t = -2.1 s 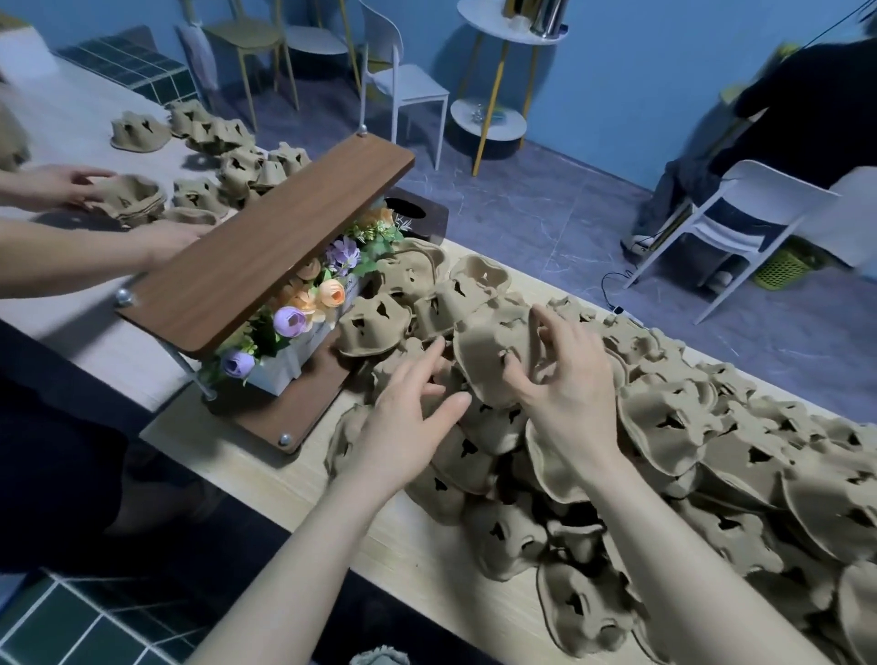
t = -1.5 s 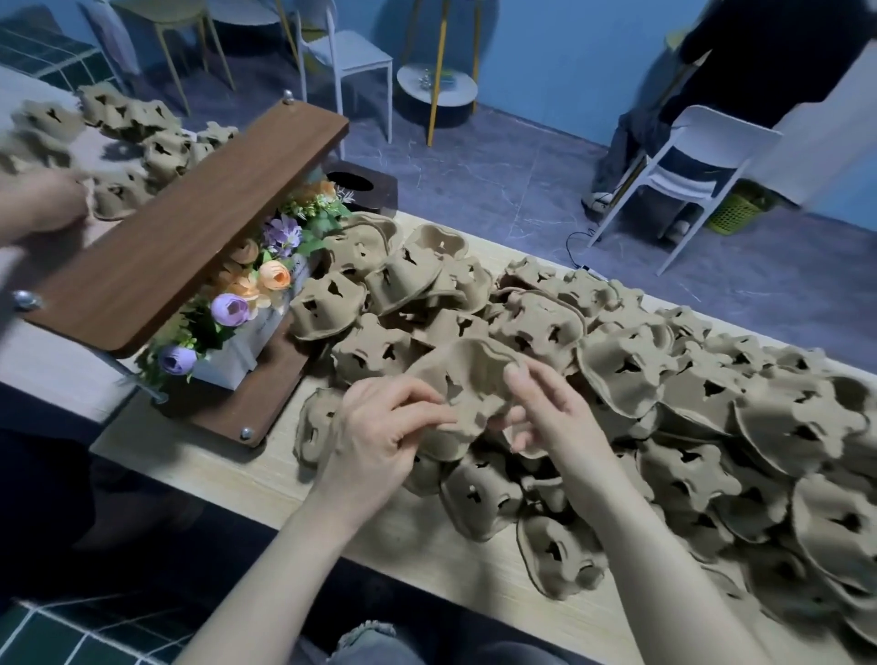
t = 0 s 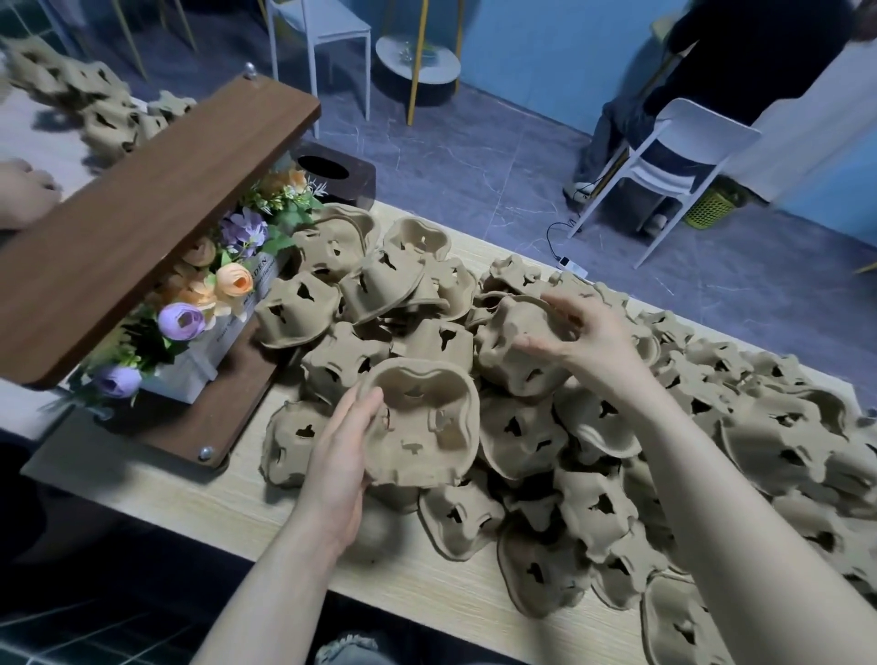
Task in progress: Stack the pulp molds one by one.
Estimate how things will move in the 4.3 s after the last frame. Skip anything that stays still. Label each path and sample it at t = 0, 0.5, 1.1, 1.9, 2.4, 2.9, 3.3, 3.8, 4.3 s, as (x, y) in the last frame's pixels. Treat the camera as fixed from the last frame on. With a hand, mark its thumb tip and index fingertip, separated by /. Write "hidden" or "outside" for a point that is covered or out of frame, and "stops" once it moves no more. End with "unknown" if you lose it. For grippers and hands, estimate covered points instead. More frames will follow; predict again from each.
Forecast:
brown pulp mold: (418, 422) (421, 432) (389, 501) hidden hidden hidden hidden hidden hidden
brown pulp mold: (521, 346) (541, 354) (456, 456) (436, 499) (389, 475) (317, 443) (322, 420) (335, 407) (374, 443)
brown pulp mold: (382, 281) (382, 281) (382, 281) (382, 281) (382, 281) (370, 284) (390, 300) (397, 285) (425, 367)
left hand: (381, 390)/(396, 367) (378, 383)/(405, 377) (378, 420)/(407, 405) (362, 441)/(414, 438) (372, 452)/(358, 400) (278, 422)/(273, 376) (283, 395)/(277, 356) (293, 381)/(291, 344) (348, 405)/(344, 366)
right hand: (508, 337)/(529, 298) (591, 354)/(585, 344) (517, 480)/(506, 499) (482, 494)/(476, 482) (462, 398)/(465, 375) (363, 286)/(385, 232) (395, 280)/(395, 242) (406, 304)/(410, 233) (433, 399)/(465, 314)

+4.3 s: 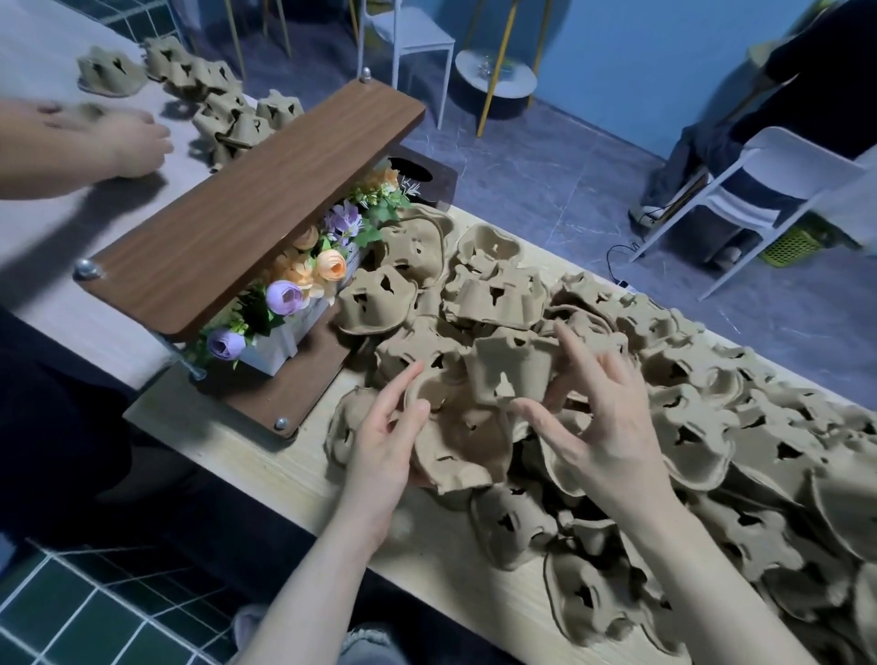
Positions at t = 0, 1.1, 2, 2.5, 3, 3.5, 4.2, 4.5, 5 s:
brown pulp mold: (514, 367) (428, 462) (400, 413) (411, 408) (426, 478) (437, 471) hidden hidden hidden
brown pulp mold: (493, 298) (493, 298) (478, 288) (512, 255) (470, 397) (469, 395) (469, 451) (446, 448) (421, 426)
left hand: (430, 395)/(430, 358) (368, 431)/(385, 394) (365, 398)/(351, 351) (383, 388)/(366, 342) (406, 412)/(402, 368) (410, 417)/(395, 366) (398, 445)/(401, 395) (379, 431)/(385, 386) (368, 417)/(359, 366)
right hand: (519, 400)/(555, 321) (479, 468)/(473, 432) (483, 304)/(486, 263) (545, 227)/(545, 219) (476, 344)/(465, 317) (499, 441)/(510, 409) (502, 411)/(487, 396) (492, 436)/(481, 419) (453, 405)/(449, 389)

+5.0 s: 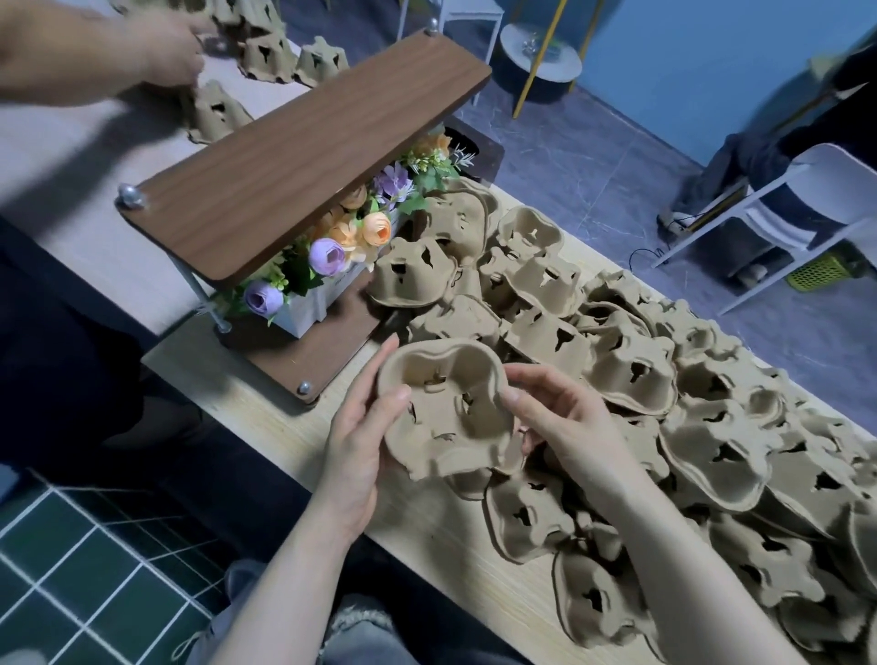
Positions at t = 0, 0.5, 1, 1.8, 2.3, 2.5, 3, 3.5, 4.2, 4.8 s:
brown pulp mold: (449, 409) (378, 392) (372, 388) (458, 408) (453, 447) hidden hidden hidden hidden hidden
brown pulp mold: (410, 273) (410, 273) (411, 280) (515, 346) (505, 377) (471, 407) (463, 402) (412, 361) (415, 333) (439, 338)
brown pulp mold: (452, 224) (452, 224) (452, 224) (452, 224) (452, 224) (452, 224) (452, 224) (452, 224) (443, 225) (496, 255)
left hand: (409, 394)/(401, 339) (342, 383)/(330, 339) (340, 379)/(324, 334) (434, 367)/(416, 326) (429, 378)/(419, 337) (405, 386)/(411, 340) (394, 353)/(420, 331) (383, 344)/(362, 297) (381, 311)/(368, 274) (414, 312)/(385, 272)
right hand: (500, 393)/(493, 375) (414, 270)/(417, 237) (405, 260)/(416, 235) (514, 407)/(584, 303) (546, 446)/(547, 424) (527, 459)/(513, 426) (524, 399)/(516, 364) (515, 244)/(507, 228) (475, 239)/(479, 239) (533, 277)/(531, 275)

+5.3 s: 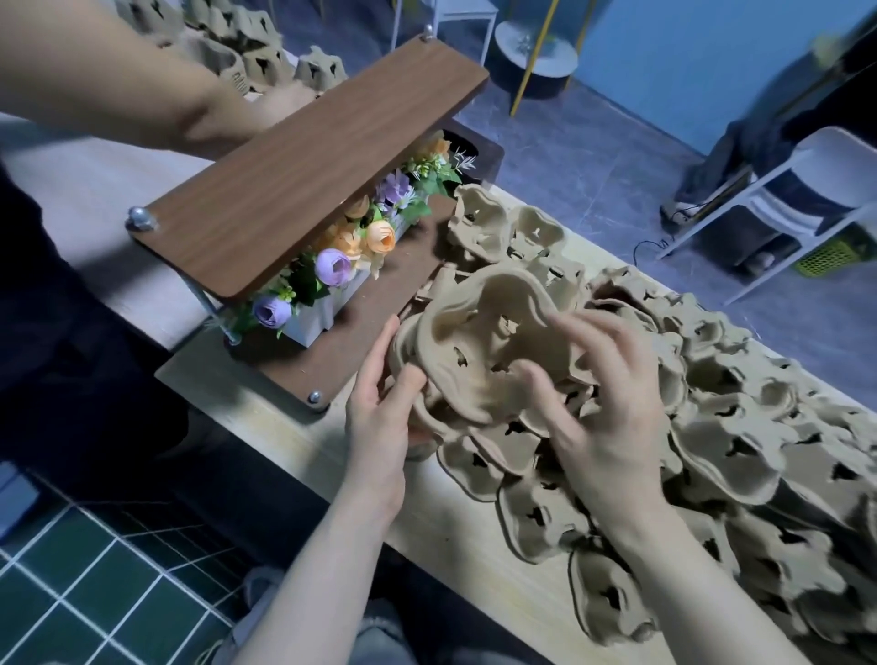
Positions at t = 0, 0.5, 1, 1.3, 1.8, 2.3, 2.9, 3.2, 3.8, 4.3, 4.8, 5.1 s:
brown pulp mold: (415, 377) (421, 418) hidden hidden hidden hidden hidden hidden hidden hidden hidden hidden
brown pulp mold: (493, 343) (475, 371) (451, 391) (458, 366) (443, 325) (417, 326) (452, 353) hidden hidden hidden hidden hidden
brown pulp mold: (478, 224) (478, 224) (478, 224) (478, 224) (478, 224) (469, 213) (506, 230) (457, 355) (466, 402) (466, 391) (486, 399) (532, 407)
brown pulp mold: (557, 342) (557, 342) (557, 342) (557, 342) (557, 342) (557, 342) (557, 342) (557, 342) (557, 342) (552, 343) (624, 281) (601, 334)
left hand: (418, 360)/(398, 316) (418, 376)/(400, 327) (378, 366)/(397, 332) (426, 355)/(400, 304) (404, 314)/(387, 270) (391, 314)/(364, 274) (427, 336)/(407, 295) (390, 359)/(400, 319) (399, 364)/(421, 349) (427, 385)/(407, 339) (432, 386)/(415, 336) (464, 387)/(448, 336)
right hand: (523, 361)/(546, 315) (525, 371)/(528, 388) (514, 385)/(508, 374) (517, 359)/(512, 351) (493, 253)/(496, 238) (495, 237)/(488, 231) (562, 298)/(554, 281) (525, 396)/(505, 382) (515, 418)/(509, 397) (564, 390)/(574, 362) (667, 312)/(672, 312) (652, 342)/(644, 302)

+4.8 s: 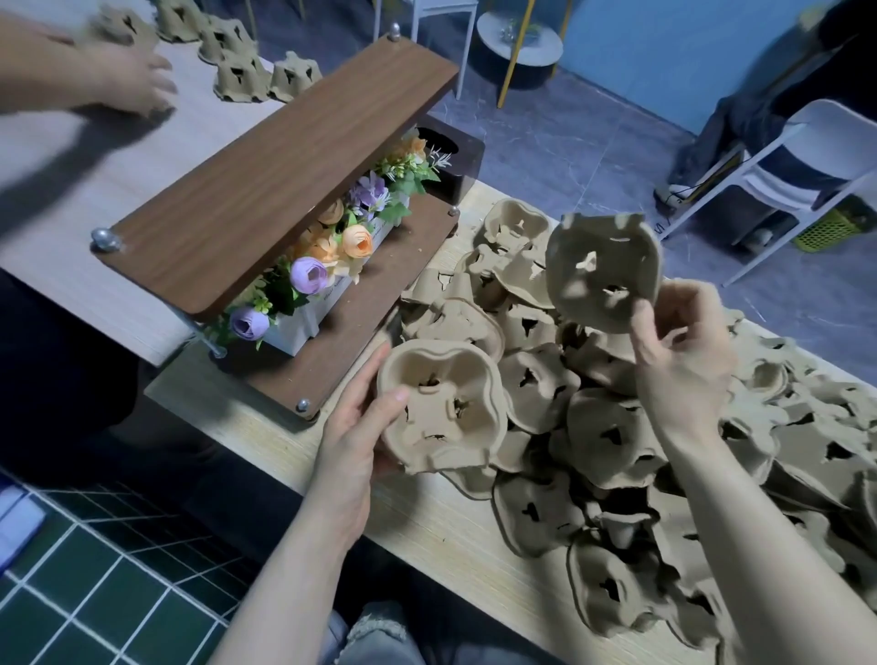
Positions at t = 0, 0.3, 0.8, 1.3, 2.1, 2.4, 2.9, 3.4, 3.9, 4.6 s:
brown pulp mold: (443, 406) (472, 408) (491, 402) (487, 387) hidden hidden hidden hidden hidden hidden
brown pulp mold: (603, 271) (581, 327) (563, 449) (567, 411) (553, 430) (530, 417) (502, 368) (482, 309) (484, 308) (501, 341)
brown pulp mold: (529, 274) (529, 274) (529, 274) (529, 274) (529, 274) (529, 274) (529, 274) (550, 258) (533, 269) (563, 291)
left hand: (410, 390)/(394, 340) (443, 390)/(427, 338) (496, 410)/(489, 362) (494, 394)/(479, 344) (521, 411)/(498, 352) (496, 399)/(473, 344) (469, 348)/(459, 301) (452, 294)/(440, 255) (465, 285)/(437, 251) (488, 325)/(461, 277)
right hand: (646, 301)/(651, 301) (631, 333)/(619, 293) (565, 371)/(557, 331) (617, 426)/(619, 399) (610, 417)/(614, 399) (606, 403)/(603, 384) (569, 358)/(556, 343) (540, 250)/(546, 224) (538, 269)/(548, 217) (581, 289)/(597, 282)

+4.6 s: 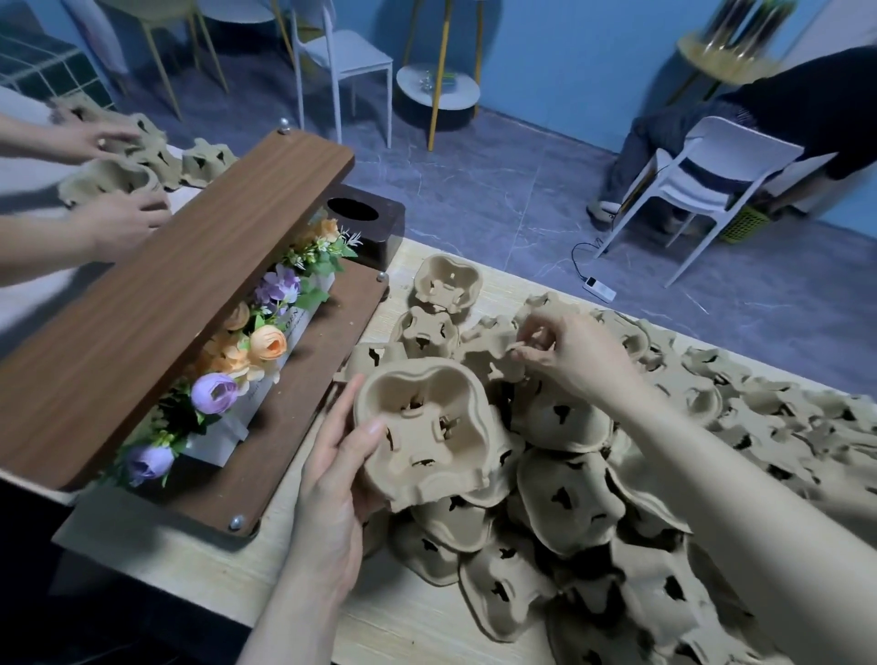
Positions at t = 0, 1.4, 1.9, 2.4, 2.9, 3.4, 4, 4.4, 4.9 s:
brown pulp mold: (493, 350) (499, 470) (484, 480) (427, 456) (386, 366) (381, 358) (403, 367) (397, 430) hidden
brown pulp mold: (447, 284) (447, 284) (447, 284) (447, 284) (447, 284) (442, 281) (470, 247) (435, 353) (369, 460)
left hand: (402, 427)/(375, 370) (438, 458)/(441, 404) (426, 461)/(434, 417) (392, 462)/(378, 389) (342, 360)/(327, 312) (342, 350)/(324, 304) (366, 355)/(343, 317) (365, 377)/(358, 336) (301, 456)/(308, 407)
right hand: (507, 351)/(521, 341) (572, 523)/(561, 505) (557, 491)/(535, 431) (496, 443)/(476, 404) (474, 288)/(474, 270) (460, 310)/(461, 288) (506, 263)/(502, 247) (488, 360)/(470, 320) (428, 442)/(421, 381)

